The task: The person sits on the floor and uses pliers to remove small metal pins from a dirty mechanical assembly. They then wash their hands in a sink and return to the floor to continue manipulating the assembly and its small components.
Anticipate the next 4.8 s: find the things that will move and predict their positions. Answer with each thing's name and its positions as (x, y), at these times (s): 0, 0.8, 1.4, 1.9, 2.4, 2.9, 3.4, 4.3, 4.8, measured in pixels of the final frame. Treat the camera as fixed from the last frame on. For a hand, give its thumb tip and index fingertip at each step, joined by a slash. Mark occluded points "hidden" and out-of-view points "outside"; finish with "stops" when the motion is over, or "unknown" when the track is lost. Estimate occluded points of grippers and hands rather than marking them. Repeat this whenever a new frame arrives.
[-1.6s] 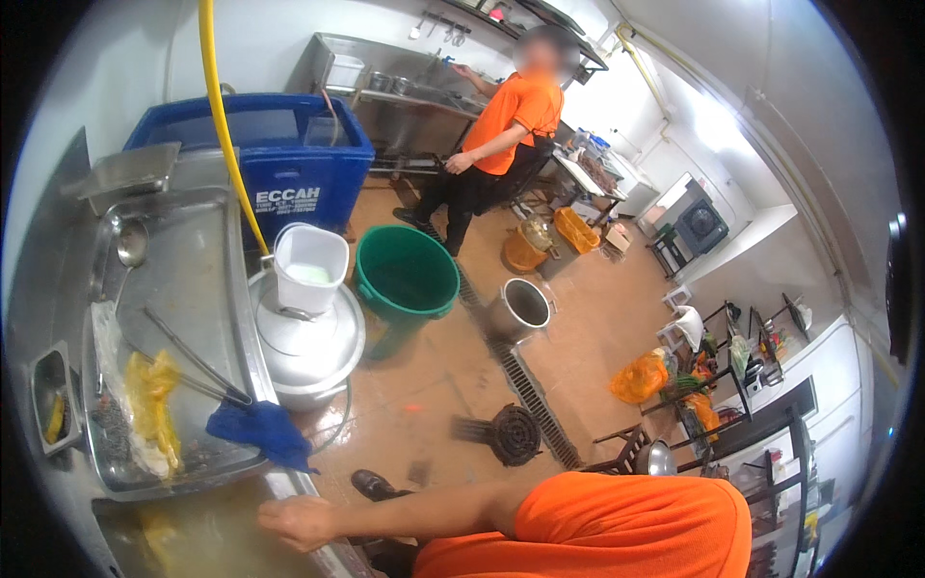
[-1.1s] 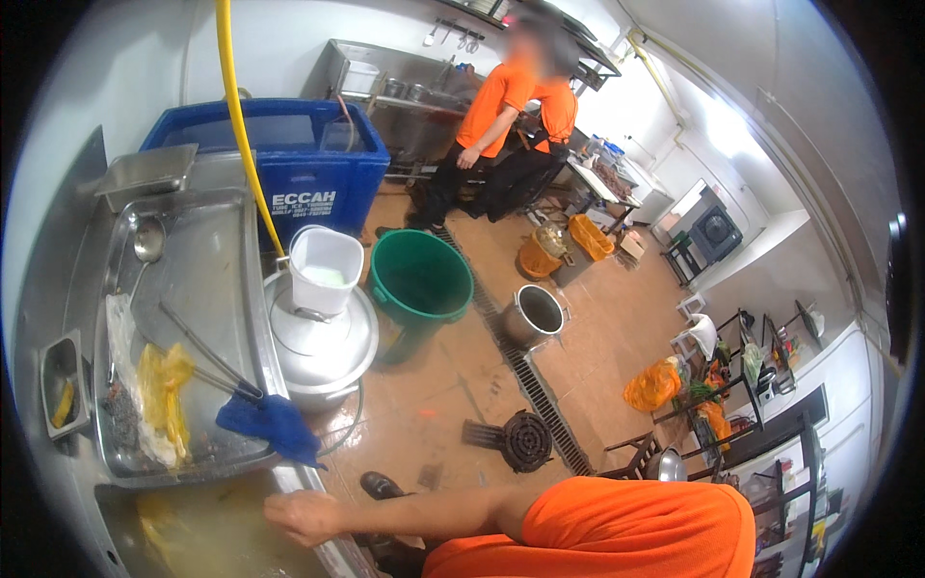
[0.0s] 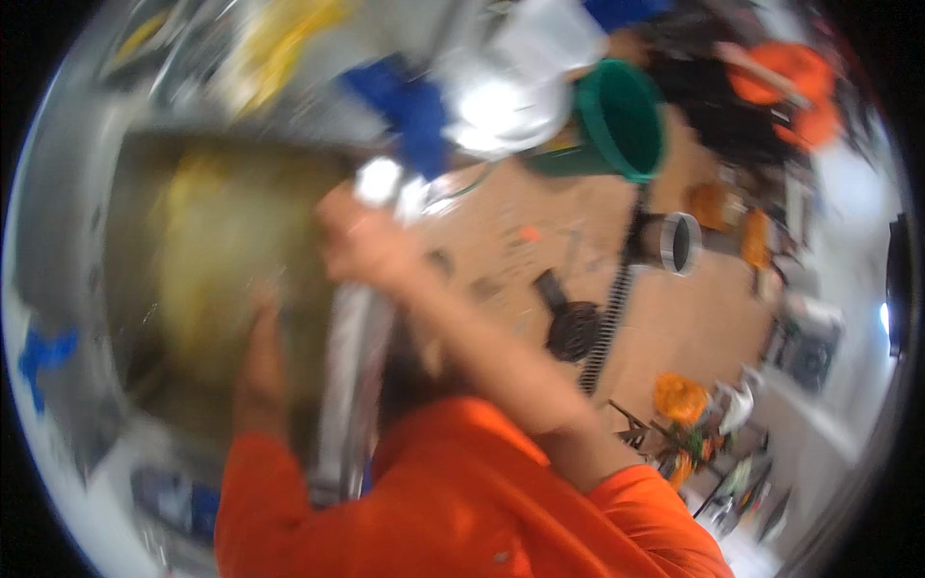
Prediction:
left hand: (269, 269)/(261, 262) (223, 238)/(216, 267) (460, 238)/(444, 237) (419, 225)/(411, 226) (455, 205)/(448, 204) (475, 214)/(469, 213) (466, 210)/(460, 208) stops
right hand: (333, 242)/(323, 217) (454, 307)/(449, 294) (514, 365)/(514, 360) (494, 324)/(491, 303) (496, 316)/(490, 291) (457, 274)/(474, 272) (447, 268)/(468, 266) (457, 263)/(473, 267) (454, 265)/(468, 260)

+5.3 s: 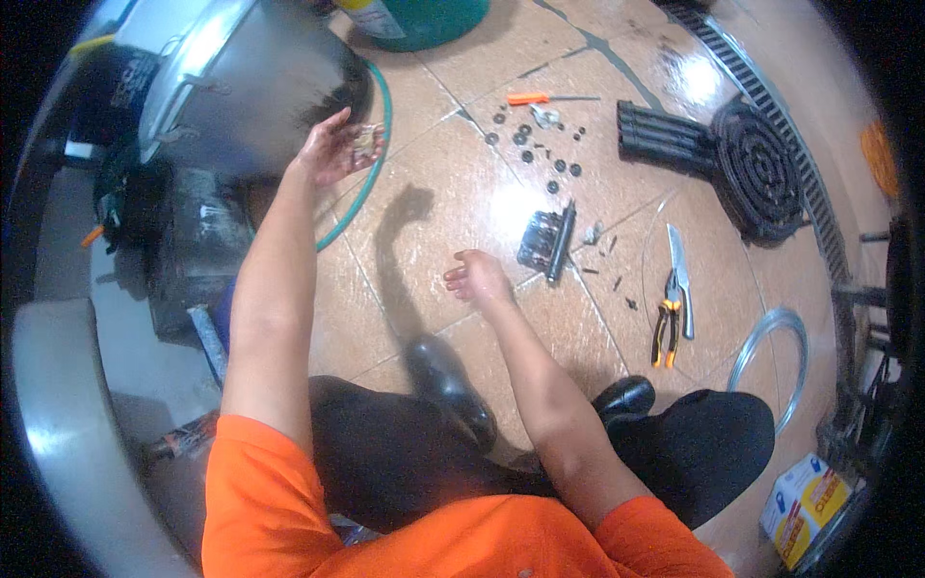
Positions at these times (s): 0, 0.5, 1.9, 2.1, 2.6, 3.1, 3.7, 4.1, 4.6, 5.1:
small brass pins: (367, 142) (498, 64) hidden hidden hidden hidden hidden hidden hidden (657, 451)
left hand: (353, 110)/(381, 127) (473, 18)/(492, 39) unknown

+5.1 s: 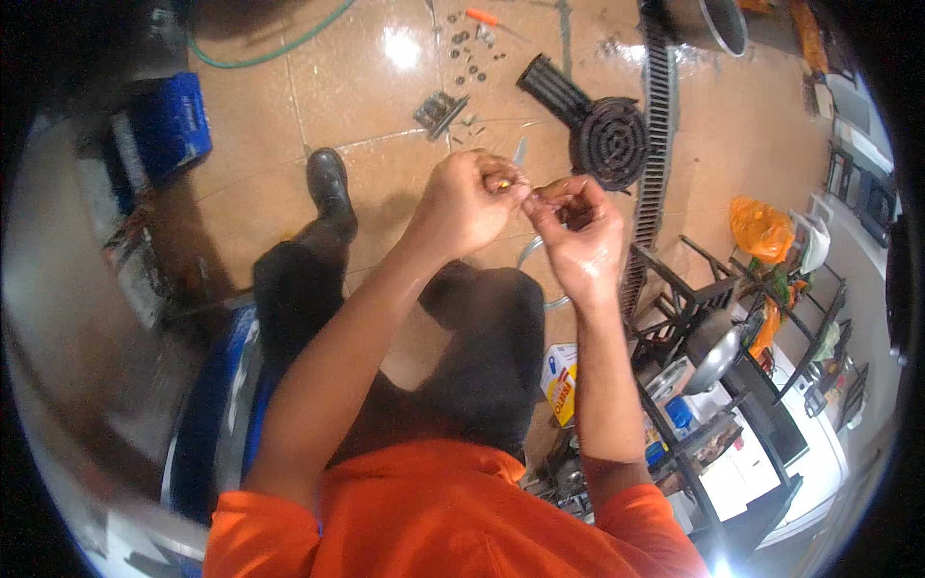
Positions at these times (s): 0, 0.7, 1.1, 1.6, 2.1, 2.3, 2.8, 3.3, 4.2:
dark metal gas valve manifold assembly: (441, 113) (441, 107) (454, 105) (502, 109) (497, 108) (495, 111) (495, 108) (497, 102) (501, 109)
left hand: (517, 194)/(511, 183) (442, 116)/(438, 117) (454, 118)/(446, 114) (481, 124)/(480, 112) (469, 122)/(467, 111) (469, 123)/(473, 109) stops
right hand: (529, 202)/(540, 197) (502, 101)/(503, 97) (516, 103)/(519, 98) (547, 112)/(555, 107) (528, 134)/(535, 128) (517, 134)/(522, 131) (514, 142)/(510, 128) (507, 157)/(498, 118) (519, 125)/(522, 115)

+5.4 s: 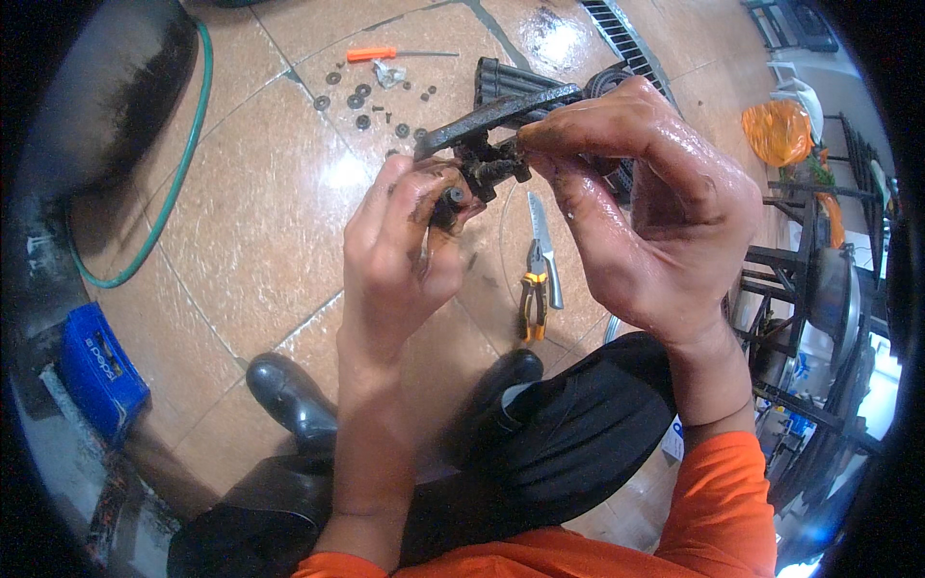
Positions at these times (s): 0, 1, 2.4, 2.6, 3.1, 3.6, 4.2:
left hand: (439, 218)/(445, 177) (442, 204)/(440, 173) (450, 209)/(440, 178) (456, 214)/(445, 181) (464, 208)/(458, 174) (467, 212)/(448, 168) (459, 201)/(445, 190)
right hand: (577, 161)/(556, 135) (581, 159)/(564, 126) (578, 199)/(561, 168) (557, 206)/(545, 186) (548, 205)/(532, 198) (529, 210)/(509, 195) (616, 166)/(597, 128)

